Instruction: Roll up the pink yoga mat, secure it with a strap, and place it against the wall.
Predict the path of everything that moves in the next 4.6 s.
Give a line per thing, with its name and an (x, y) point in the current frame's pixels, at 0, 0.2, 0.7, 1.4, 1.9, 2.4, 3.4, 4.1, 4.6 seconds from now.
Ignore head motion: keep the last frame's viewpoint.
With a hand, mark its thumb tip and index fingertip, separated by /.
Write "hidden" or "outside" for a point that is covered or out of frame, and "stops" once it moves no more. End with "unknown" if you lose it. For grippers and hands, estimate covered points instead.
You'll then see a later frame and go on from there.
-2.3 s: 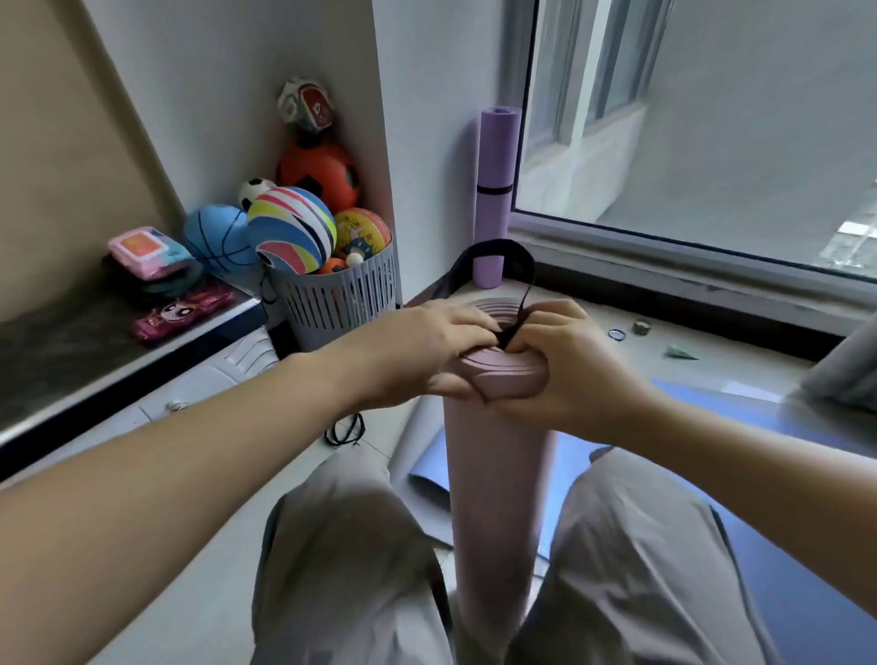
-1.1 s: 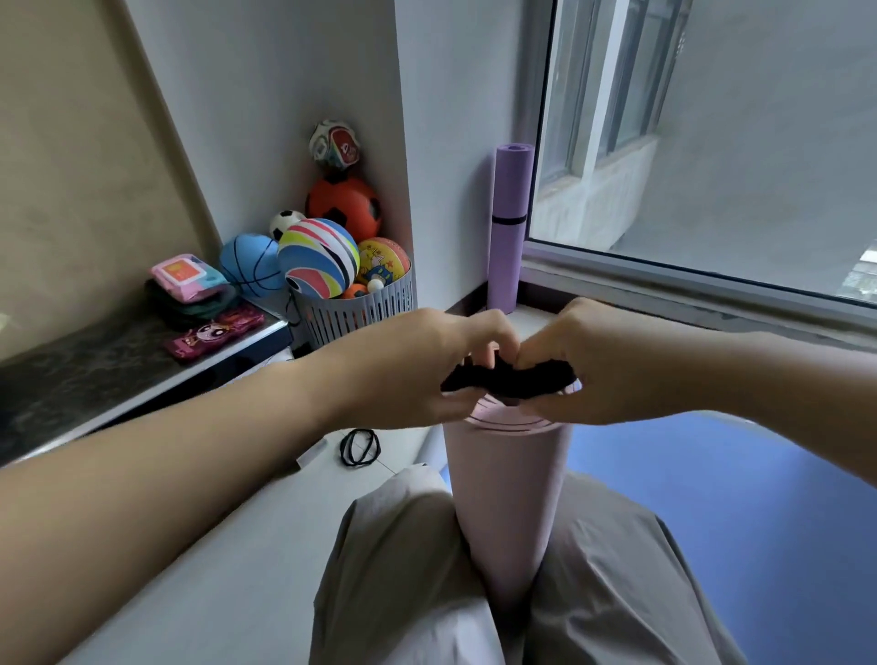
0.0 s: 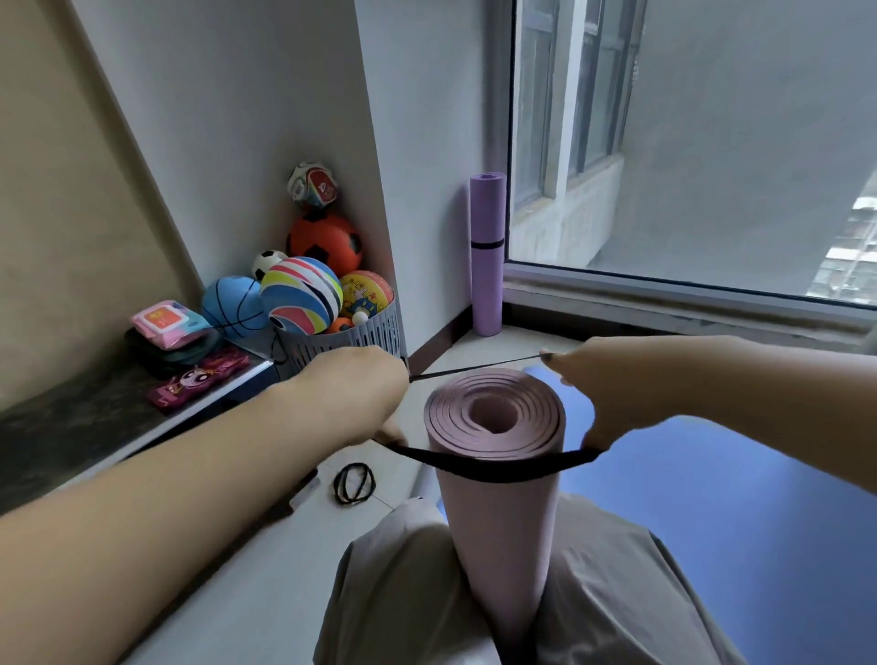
pink yoga mat: (502, 542) (502, 542) (502, 542) (502, 542) (502, 542) (502, 542) (495, 529) (497, 529) (521, 418)
black elastic strap: (493, 469) (494, 466) (503, 538) (518, 621) (494, 601) (511, 587) (487, 556) (493, 560) (512, 448)
left hand: (408, 440)/(381, 402) (417, 421)/(393, 396) (438, 512)/(435, 462) (472, 601)/(456, 553) (455, 589)/(457, 590) (479, 556)/(467, 574) (529, 405)/(506, 341) (520, 437)/(517, 359) (520, 360)/(539, 286)
right hand: (581, 456)/(549, 367) (565, 453)/(531, 359) (570, 513)/(544, 473) (554, 603)/(531, 541) (538, 567)/(539, 580) (553, 618)/(542, 593) (517, 556)/(506, 557) (568, 393)/(521, 346) (569, 367)/(529, 293)

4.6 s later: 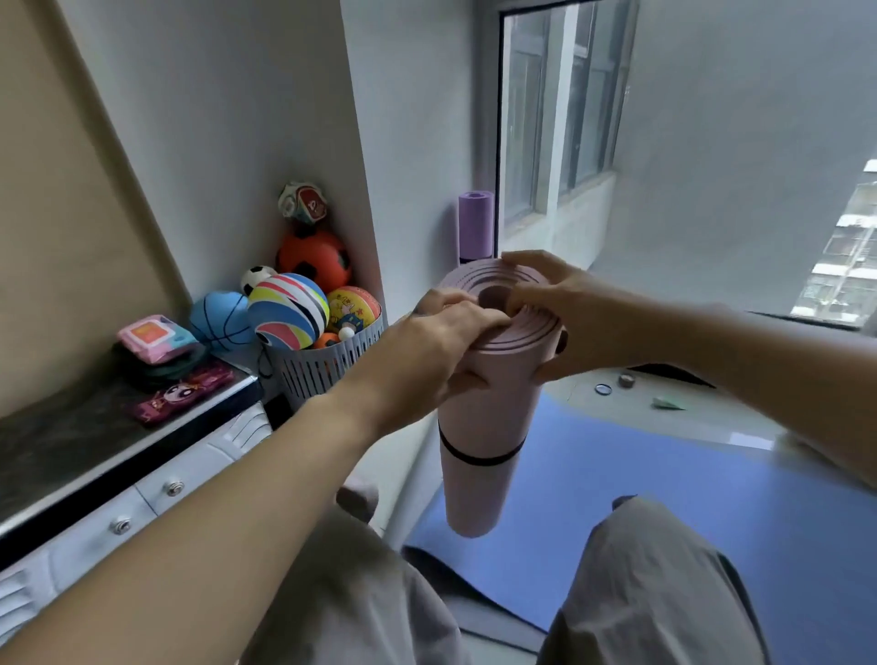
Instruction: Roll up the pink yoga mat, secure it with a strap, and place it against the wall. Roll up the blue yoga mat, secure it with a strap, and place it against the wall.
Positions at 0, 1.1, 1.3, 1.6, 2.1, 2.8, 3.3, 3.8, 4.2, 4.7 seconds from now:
pink yoga mat: (484, 432) (468, 302) (467, 303) (468, 300) (456, 253) (459, 252) (458, 269) stops
black elastic strap: (481, 459) (467, 337) (467, 334) (468, 328) (455, 278) (459, 269) stops
left hand: (481, 377)/(500, 308) (454, 281)/(473, 268) (449, 277)/(470, 266) (460, 279)/(469, 252) (449, 219)/(456, 205) (454, 217)/(455, 196) (451, 224)/(451, 203) (457, 272)/(460, 267) (438, 333)/(442, 330) (454, 430)/(452, 425)
right hand: (527, 385)/(492, 313) (482, 292)/(474, 272) (480, 290)/(474, 269) (476, 280)/(470, 256) (461, 229)/(460, 213) (462, 214)/(465, 194) (466, 215)/(462, 194) (472, 275)/(468, 271) (475, 336)/(471, 333) (482, 414)/(476, 408)

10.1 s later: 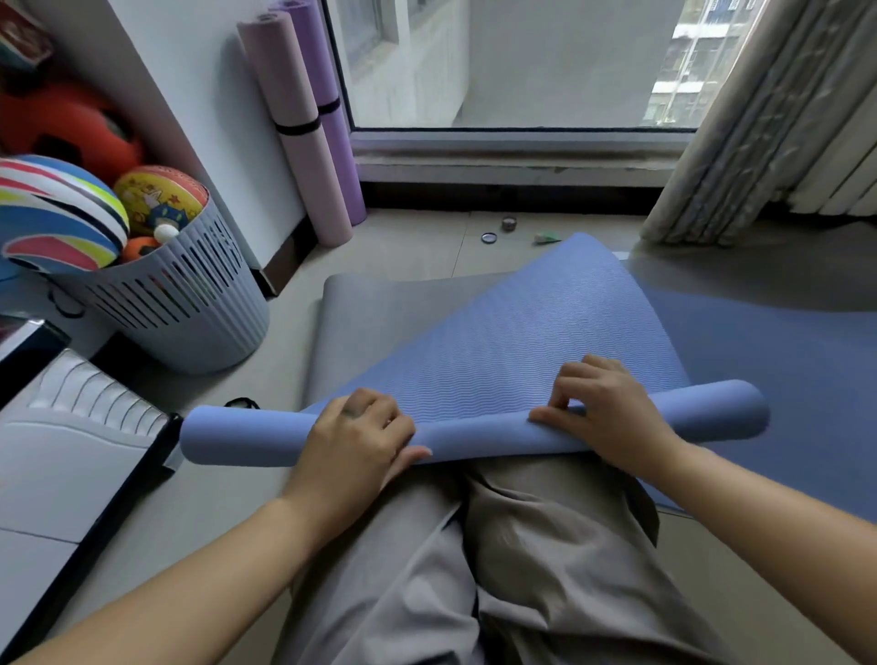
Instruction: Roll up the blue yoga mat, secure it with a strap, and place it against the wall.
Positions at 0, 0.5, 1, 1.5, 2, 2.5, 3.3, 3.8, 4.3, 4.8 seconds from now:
blue yoga mat: (480, 414) (477, 417) (473, 404) (490, 458) (489, 441) (489, 442) (486, 412) (492, 469) (488, 457) (476, 444)
left hand: (424, 441)/(397, 442) (385, 457)/(387, 423) (392, 452)/(407, 419) (428, 477)/(439, 457) (428, 422)/(425, 426) (429, 494)/(416, 463) (420, 432)/(427, 398) (425, 478)/(437, 467) (434, 459)/(447, 442) (442, 485)/(426, 431)
right hand: (528, 404)/(560, 414) (565, 432)/(560, 406) (545, 421)/(525, 398) (579, 466)/(561, 451) (572, 445)/(546, 432) (577, 426)/(565, 430) (592, 410)/(565, 412) (609, 476)/(553, 453) (505, 502)/(514, 437) (502, 479)/(503, 426)

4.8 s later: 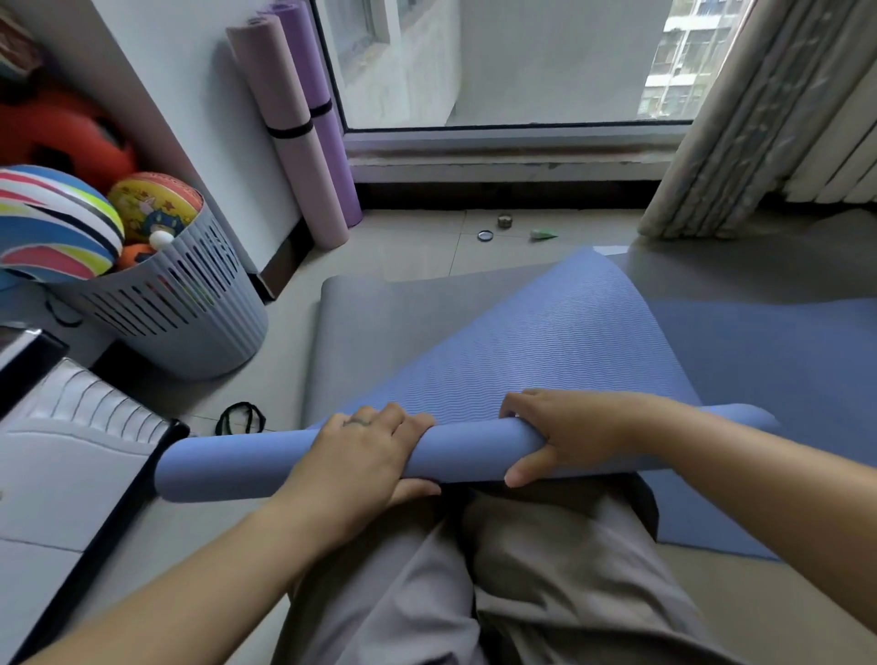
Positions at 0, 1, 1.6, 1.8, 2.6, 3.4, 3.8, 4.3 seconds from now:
blue yoga mat: (473, 441) (475, 472) (482, 454) (481, 440) (423, 264) (455, 469) (456, 444) (460, 426)
left hand: (440, 483)/(423, 430) (407, 500)/(431, 449) (402, 521)/(430, 441) (411, 467)/(428, 414) (312, 317)/(330, 235) (383, 524)/(398, 429) (380, 489)/(396, 420) (363, 453)/(399, 372)
right hand: (500, 476)/(500, 423) (520, 513)/(530, 463) (520, 500)/(509, 441) (514, 486)/(493, 408) (484, 279)/(468, 221) (510, 514)/(485, 468) (517, 467)/(491, 410) (545, 470)/(523, 425)

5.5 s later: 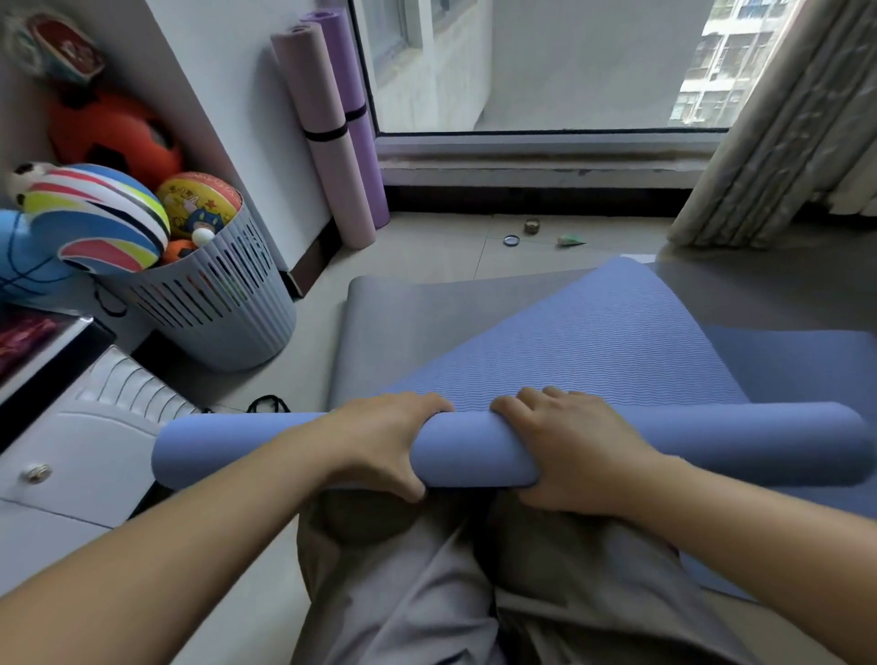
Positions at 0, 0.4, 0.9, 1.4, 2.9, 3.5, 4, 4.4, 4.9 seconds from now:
blue yoga mat: (486, 444) (502, 441) (495, 490) (488, 449) (501, 475) (504, 419) (496, 483) (499, 454) (500, 380)
left hand: (426, 478)/(458, 410) (442, 472)/(477, 406) (451, 541)/(479, 466) (453, 483)/(483, 406) (465, 513)/(490, 419) (432, 467)/(482, 367) (445, 533)/(482, 448) (464, 495)/(490, 406) (443, 425)/(462, 339)
right hand: (510, 477)/(495, 412) (547, 487)/(514, 417) (551, 559)/(515, 454) (541, 515)/(499, 403) (533, 528)/(491, 424) (542, 465)/(500, 381) (536, 549)/(490, 426) (539, 510)/(500, 391) (528, 421)/(507, 341)

